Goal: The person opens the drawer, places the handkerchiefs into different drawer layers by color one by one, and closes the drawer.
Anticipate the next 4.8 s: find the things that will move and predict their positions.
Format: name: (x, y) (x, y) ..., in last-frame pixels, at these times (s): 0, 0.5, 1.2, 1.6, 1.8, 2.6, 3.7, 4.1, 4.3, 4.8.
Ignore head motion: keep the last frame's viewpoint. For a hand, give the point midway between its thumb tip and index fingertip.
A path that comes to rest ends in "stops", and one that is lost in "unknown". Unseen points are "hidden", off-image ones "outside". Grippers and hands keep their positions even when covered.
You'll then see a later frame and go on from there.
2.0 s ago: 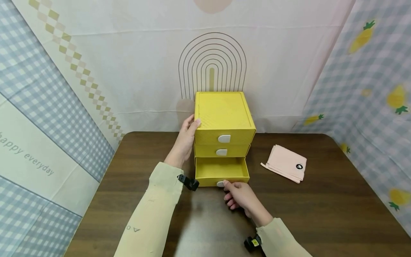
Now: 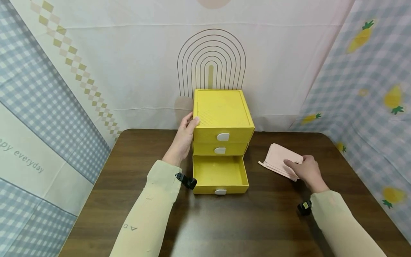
folded pink handkerchief: (283, 160) (282, 160) (282, 160) (283, 161) (283, 161) (268, 166) (214, 168) (216, 171) stops
right hand: (296, 157) (299, 161) (297, 163) (294, 166) (293, 166) (271, 161) (222, 163) (225, 165) (226, 167) (230, 162)

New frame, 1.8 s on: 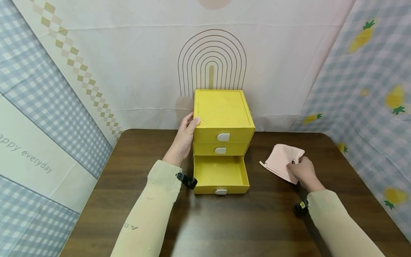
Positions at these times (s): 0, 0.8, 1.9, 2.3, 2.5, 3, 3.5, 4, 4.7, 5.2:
folded pink handkerchief: (283, 161) (268, 166) (215, 168) (216, 171) (216, 171) (217, 171) (217, 168) stops
right hand: (294, 166) (271, 161) (222, 163) (226, 165) (227, 166) (231, 162) (228, 164) (222, 183) (223, 195) (222, 187)

